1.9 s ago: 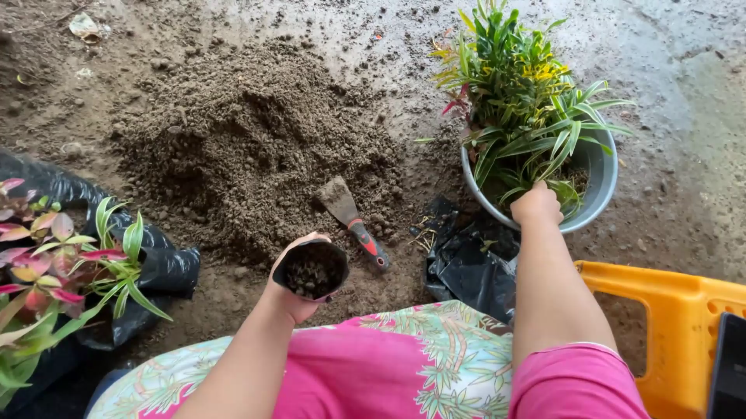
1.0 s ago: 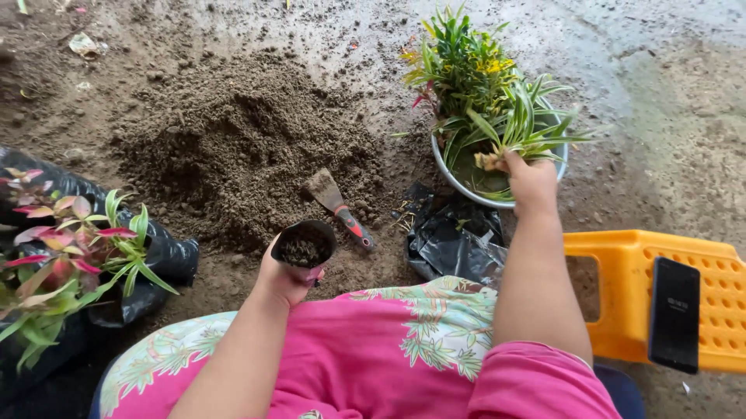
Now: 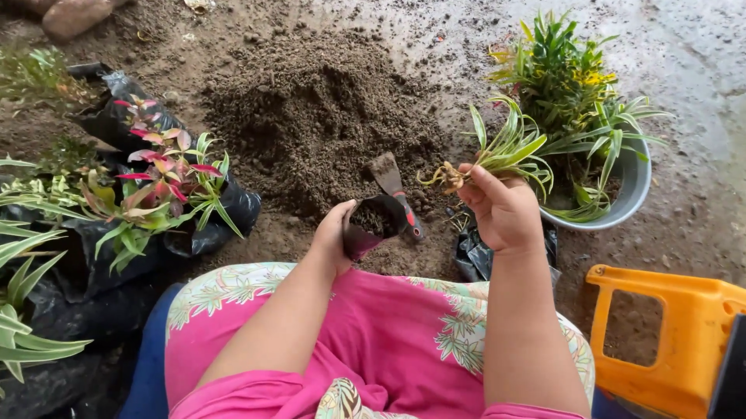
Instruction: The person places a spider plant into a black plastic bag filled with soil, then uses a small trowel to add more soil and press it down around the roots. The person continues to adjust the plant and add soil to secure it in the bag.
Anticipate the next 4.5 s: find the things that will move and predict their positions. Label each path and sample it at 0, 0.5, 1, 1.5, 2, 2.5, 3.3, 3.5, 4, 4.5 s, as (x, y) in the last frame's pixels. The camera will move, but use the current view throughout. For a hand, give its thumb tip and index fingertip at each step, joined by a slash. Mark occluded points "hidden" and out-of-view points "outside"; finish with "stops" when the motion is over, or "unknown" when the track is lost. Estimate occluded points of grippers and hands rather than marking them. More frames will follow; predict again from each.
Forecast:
small black plastic planting bag: (374, 226) (353, 243) (358, 232) (364, 231) (362, 238) (378, 223) (373, 223) (366, 223) (367, 233) (374, 234)
spider plant seedling: (498, 157) (442, 174) (429, 179) (422, 181) (402, 190) (445, 177) (430, 209) (410, 233) (409, 221) (412, 201)
left hand: (361, 195)/(362, 211) (378, 211)/(400, 212) (366, 199)/(384, 200) (366, 199)/(376, 207) (372, 204)/(375, 207) (363, 194)/(373, 201) (366, 195)/(375, 204) (361, 197)/(374, 205) (366, 195)/(376, 203) (376, 201)/(387, 207)
right hand: (473, 169)/(471, 164) (423, 190)/(423, 186) (410, 206)/(409, 194) (405, 212)/(402, 193) (389, 229)/(387, 218) (412, 198)/(422, 182) (390, 209)/(399, 197) (387, 230)/(383, 221) (387, 223)/(382, 210) (391, 217)/(394, 197)

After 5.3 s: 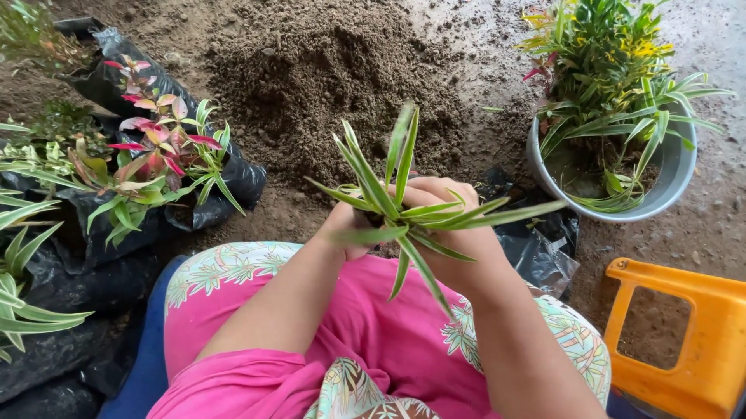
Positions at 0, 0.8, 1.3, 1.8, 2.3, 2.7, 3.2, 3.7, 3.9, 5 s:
small black plastic planting bag: (373, 219) (372, 204) (364, 208) (378, 217) (370, 228) (384, 217) (380, 219) (374, 222) (380, 218) (373, 241)
spider plant seedling: (396, 215) (372, 236) (375, 243) (412, 188) (400, 213) (434, 182) (416, 188) (391, 199) (401, 182) (376, 210)
left hand: (383, 191)/(395, 194) (383, 189)/(395, 194) (378, 186)/(391, 191) (386, 182)/(397, 191) (383, 189)/(391, 197) (380, 182)/(391, 193) (381, 180)/(392, 188) (378, 179)/(389, 189) (383, 183)/(393, 193) (354, 223)/(358, 219)
right hand: (383, 227)/(382, 196) (375, 242)/(374, 216) (387, 247)/(377, 216) (391, 211)/(396, 193) (383, 237)/(385, 217) (406, 213)/(416, 198) (393, 199)/(410, 191) (393, 198)/(394, 202) (393, 199)/(405, 186) (372, 227)/(384, 222)

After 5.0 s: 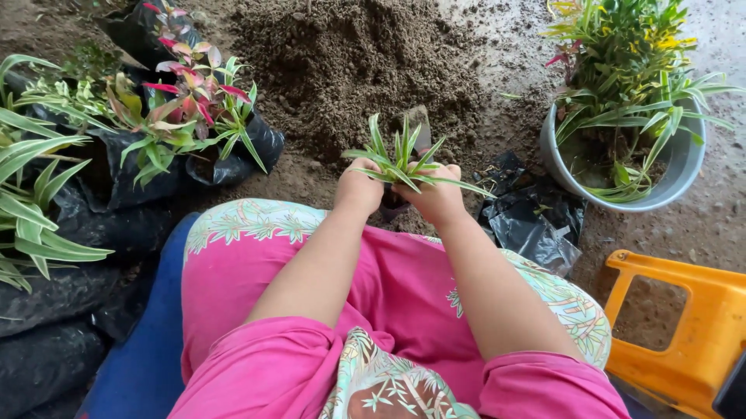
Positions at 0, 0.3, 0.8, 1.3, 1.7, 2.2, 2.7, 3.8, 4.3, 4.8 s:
spider plant seedling: (399, 170) (397, 176) (402, 181) (396, 180) (388, 173) (388, 177) (384, 177) (393, 167) (396, 158) (398, 154)
left hand: (376, 181)/(379, 178) (379, 180)/(378, 178) (391, 178)/(385, 182) (409, 211)/(397, 176) (409, 196)/(396, 167) (404, 197)/(390, 169) (402, 199)/(387, 187) (395, 172)/(392, 165) (398, 188)/(381, 181) (395, 183)/(384, 181)
right hand: (393, 186)/(405, 182) (393, 192)/(403, 188) (398, 194)/(405, 185) (397, 191)/(402, 188) (416, 200)/(404, 188) (418, 189)/(412, 184) (425, 189)/(409, 179) (425, 185)/(423, 183) (425, 188)/(410, 180) (431, 189)/(411, 191)

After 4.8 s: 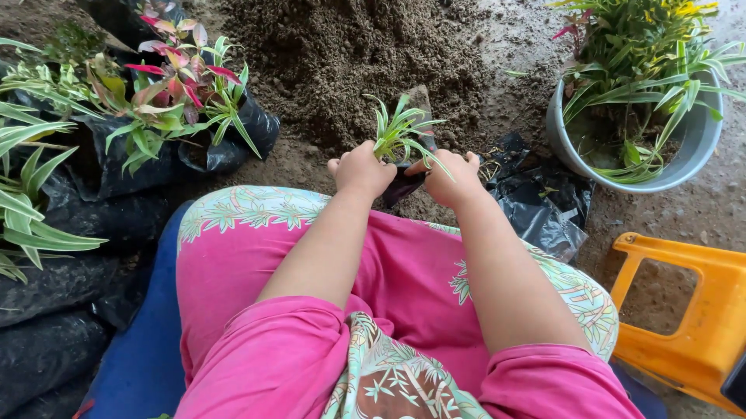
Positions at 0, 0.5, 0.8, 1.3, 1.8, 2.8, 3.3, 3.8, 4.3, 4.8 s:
small black plastic planting bag: (402, 185) (400, 186) (400, 188) (400, 189) (398, 186) (406, 190) (409, 190) (410, 199) (390, 193) (389, 193)
spider plant seedling: (393, 136) (386, 134) (386, 136) (394, 143) (385, 136) (398, 158) (407, 166) (407, 181) (385, 170) (389, 170)
left hand: (390, 167)/(380, 165) (387, 170)/(381, 166) (388, 170)/(381, 168) (397, 170)/(381, 168) (388, 164)/(380, 163) (409, 177)/(396, 173) (401, 176)/(402, 174) (400, 186)/(402, 188) (378, 173)/(380, 175) (387, 179)/(385, 172)
right hand: (429, 173)/(408, 175) (413, 198)/(405, 184) (411, 207)/(408, 186) (402, 209)/(404, 188) (413, 181)/(404, 166) (422, 182)/(403, 163) (415, 159)/(414, 152) (409, 170)/(412, 166) (386, 167)/(392, 160) (393, 174)/(396, 160)

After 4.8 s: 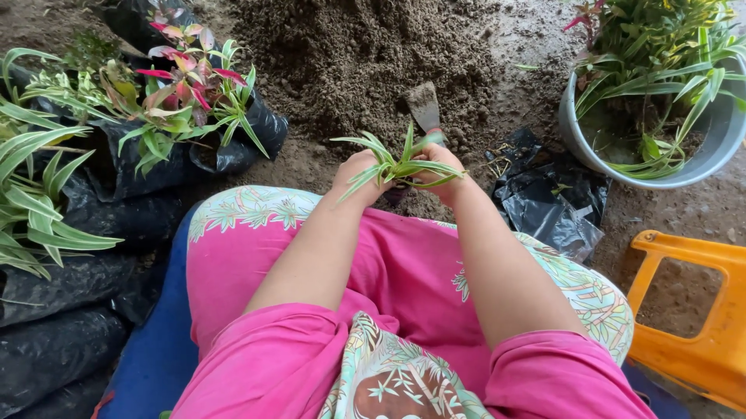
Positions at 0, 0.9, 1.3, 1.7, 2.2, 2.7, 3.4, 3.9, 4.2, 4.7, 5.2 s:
spider plant seedling: (396, 168) (393, 171) (394, 172) (393, 173) (390, 163) (385, 156) stops
small trowel with red and black handle: (428, 118) (428, 118) (428, 118) (428, 118) (428, 118) (428, 118) (428, 118) (430, 122) (428, 117) (416, 126) (410, 122)
left hand: (393, 177)/(392, 170) (395, 176)/(396, 171) (394, 180)/(394, 173) (382, 188)/(391, 174) (404, 156)/(399, 161) (402, 174)/(398, 170) (408, 173)/(401, 165) (403, 176)/(399, 171) stops
right hand: (400, 172)/(403, 158) (406, 181)/(406, 179) (400, 187)/(400, 177) (384, 191)/(389, 157) (394, 172)/(392, 163) (426, 170)/(428, 161) (394, 160)/(394, 152) (435, 166)/(447, 151) (432, 159)/(447, 141) (422, 161)/(431, 140) (417, 152)/(424, 132)

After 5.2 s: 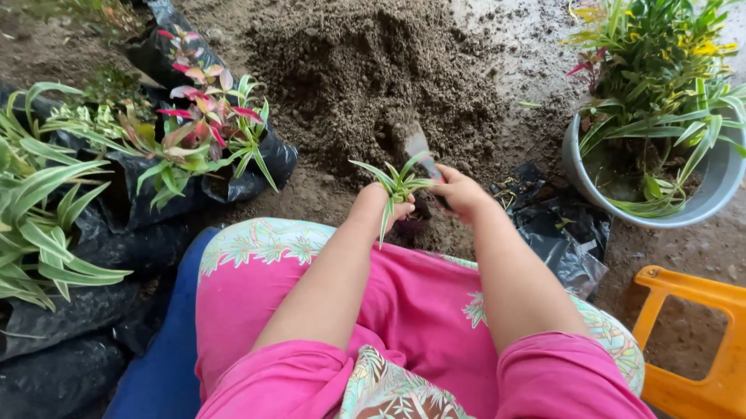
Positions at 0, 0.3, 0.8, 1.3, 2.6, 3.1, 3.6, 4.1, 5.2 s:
small black plastic planting bag: (411, 218) (411, 218) (411, 218) (411, 218) (411, 218) (411, 218) (411, 218) (411, 218) (424, 234)
spider plant seedling: (396, 187) (396, 186) (401, 187) (400, 188) (404, 193) (408, 206) (409, 209) (408, 207) (429, 209)
small trowel with red and black handle: (423, 159) (461, 181) (469, 223) (471, 191) (481, 213) (462, 218) (463, 214) (428, 176) (428, 176)
left hand: (413, 208)/(411, 204) (412, 210)/(412, 204) (415, 205)/(416, 199) (413, 209)/(414, 203) (420, 212)/(416, 208) (418, 220)/(411, 220) (414, 216)/(409, 220) (421, 222)/(416, 221) (421, 204)/(433, 202)
right hand: (428, 187)/(434, 167) (475, 216)/(477, 188) (490, 256)/(483, 220) (489, 231)/(489, 194) (504, 246)/(504, 213) (486, 245)/(477, 212) (493, 233)/(479, 204) (436, 206)/(440, 200) (417, 215)/(424, 204)

